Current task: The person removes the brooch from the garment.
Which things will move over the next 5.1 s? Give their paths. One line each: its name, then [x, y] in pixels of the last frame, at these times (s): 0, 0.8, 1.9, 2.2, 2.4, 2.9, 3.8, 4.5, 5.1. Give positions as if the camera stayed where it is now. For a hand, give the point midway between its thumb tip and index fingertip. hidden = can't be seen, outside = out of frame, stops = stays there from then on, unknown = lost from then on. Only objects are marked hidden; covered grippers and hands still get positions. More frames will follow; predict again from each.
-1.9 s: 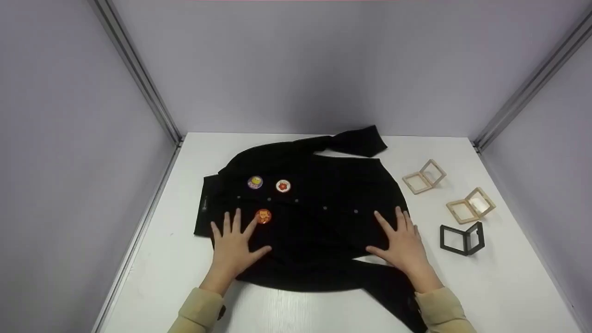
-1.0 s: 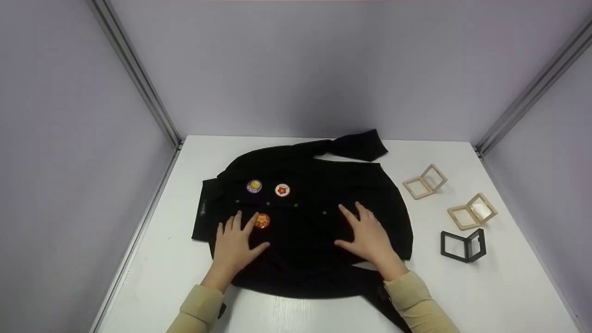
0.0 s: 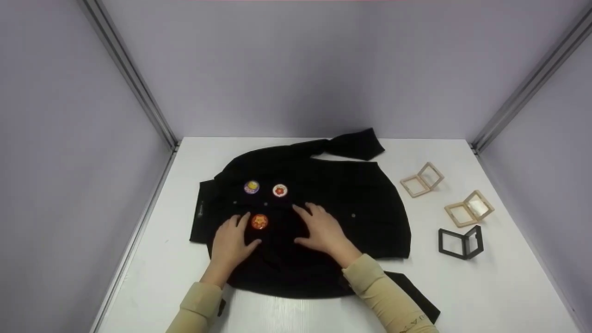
right hand: [293, 223] [271, 219] [266, 219] [267, 219] [266, 219] [266, 221] [265, 221] [263, 218] [262, 217]

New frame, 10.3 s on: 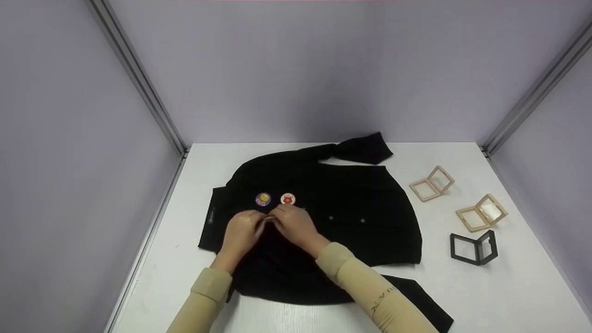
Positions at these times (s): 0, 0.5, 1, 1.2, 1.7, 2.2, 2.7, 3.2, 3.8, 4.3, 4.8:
round orange-red brooch: [268, 218] [271, 219] [272, 221] [272, 222] [273, 223] [274, 225] stops
left hand: [264, 217] [265, 213] [266, 214] [266, 216] [266, 217] [268, 221] [271, 223] [270, 225] stops

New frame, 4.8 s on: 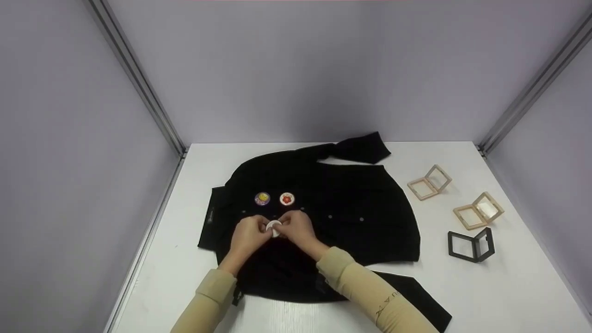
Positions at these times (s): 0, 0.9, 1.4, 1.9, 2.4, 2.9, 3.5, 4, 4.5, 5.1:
right hand: [274, 226] [273, 224] [277, 227] [276, 224] [276, 223] [276, 225] [277, 223] [277, 216] stops

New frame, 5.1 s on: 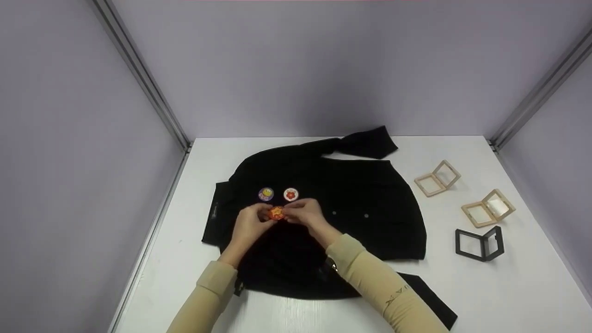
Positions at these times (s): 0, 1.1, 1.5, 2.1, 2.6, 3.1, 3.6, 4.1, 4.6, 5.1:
round orange-red brooch: [277, 213] [285, 209] [290, 205] [298, 201] [308, 198] [316, 195] [324, 192] [334, 189] [344, 189] [353, 187]
left hand: [272, 215] [281, 210] [283, 206] [291, 202] [300, 197] [307, 195] [314, 194] [325, 194] [334, 196] [339, 197]
right hand: [282, 210] [290, 206] [294, 204] [304, 200] [313, 196] [321, 193] [329, 191] [340, 189] [350, 187] [359, 186]

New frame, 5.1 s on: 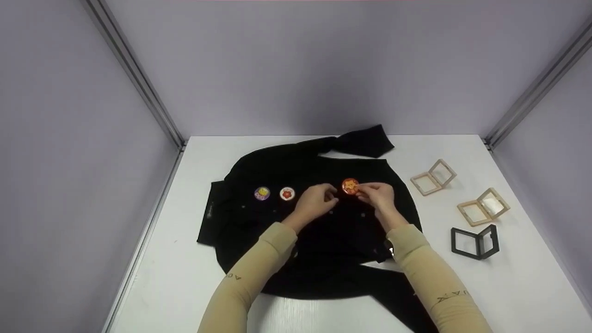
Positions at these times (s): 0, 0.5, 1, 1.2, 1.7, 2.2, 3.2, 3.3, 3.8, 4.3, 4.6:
round orange-red brooch: [350, 186] [364, 185] [378, 182] [383, 183] [400, 178] [419, 180] [428, 180] stops
left hand: [335, 196] [346, 196] [355, 198] [357, 198] [361, 202] [366, 206] [377, 211] stops
right hand: [356, 185] [370, 185] [385, 184] [390, 184] [407, 180] [423, 182] [434, 187] stops

